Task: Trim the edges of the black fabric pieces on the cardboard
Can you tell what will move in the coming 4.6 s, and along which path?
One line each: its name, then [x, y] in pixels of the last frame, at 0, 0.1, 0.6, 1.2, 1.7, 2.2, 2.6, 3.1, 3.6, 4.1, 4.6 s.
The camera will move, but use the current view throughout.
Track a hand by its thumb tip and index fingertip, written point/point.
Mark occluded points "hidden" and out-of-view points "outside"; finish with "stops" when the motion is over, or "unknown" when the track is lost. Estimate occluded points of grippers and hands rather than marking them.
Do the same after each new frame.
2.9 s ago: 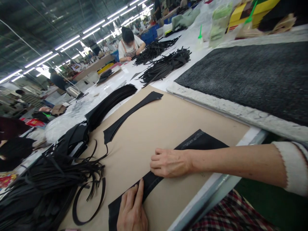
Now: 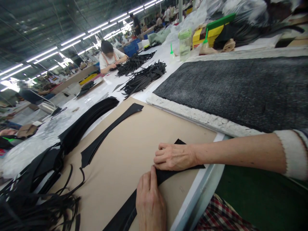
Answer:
black curved fabric piece: [144, 189] [145, 189] [147, 185] [150, 182] [150, 179] [149, 180] [149, 181] [150, 180] [151, 180] stops
left hand: [148, 186]/[153, 167] [149, 186]/[153, 167] [152, 183]/[158, 163] [160, 170]/[165, 154] [160, 166]/[165, 152] [161, 165]/[165, 151] [165, 157]/[166, 149] [167, 156]/[171, 147] [169, 157]/[173, 148] [169, 160]/[171, 149] [169, 161]/[172, 148]
right hand: [160, 169]/[161, 168] [160, 168]/[160, 166] [168, 157]/[167, 157] [172, 155]/[171, 154] [176, 142]/[174, 145] [177, 148]/[170, 143] [176, 146]/[172, 145] [179, 145]/[174, 146] [179, 143]/[176, 147] [183, 142]/[178, 146] [184, 142]/[179, 147]

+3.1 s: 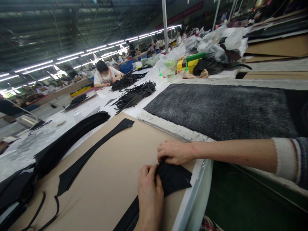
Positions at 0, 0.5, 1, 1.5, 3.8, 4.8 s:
black curved fabric piece: [136, 205] [137, 205] [137, 204] [138, 202] outside outside
left hand: [154, 175]/[158, 165] [156, 177]/[160, 166] [156, 180]/[158, 167] [156, 181]/[159, 167] outside outside/[121, 230]
right hand: [167, 162]/[161, 164] [166, 161]/[163, 165] [169, 160]/[165, 164] [171, 160]/[166, 165] [148, 225]/[137, 227] [141, 223]/[128, 230]

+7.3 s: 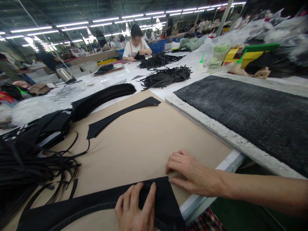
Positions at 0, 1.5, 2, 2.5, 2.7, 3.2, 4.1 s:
left hand: [144, 197]/[154, 184] [150, 196]/[151, 184] [146, 189]/[153, 177] [152, 193]/[154, 178] [151, 194]/[153, 178] [151, 194]/[153, 178] [145, 197]/[150, 182]
right hand: [172, 179]/[170, 177] [171, 173]/[171, 178] [170, 172]/[170, 177] [170, 172]/[171, 177] [168, 173]/[163, 174] [163, 182]/[159, 180] [165, 185]/[155, 182]

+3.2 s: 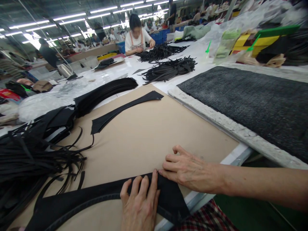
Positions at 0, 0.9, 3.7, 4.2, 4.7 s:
black curved fabric piece: [110, 191] [110, 191] hidden [151, 163] [158, 157]
thin curled black strip: [46, 186] [46, 186] [46, 186] outside [19, 230]
left hand: [156, 187]/[157, 172] [149, 189]/[154, 175] unknown

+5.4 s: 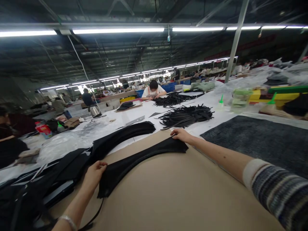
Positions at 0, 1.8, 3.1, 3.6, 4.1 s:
black curved fabric piece: [143, 155] [151, 145] stops

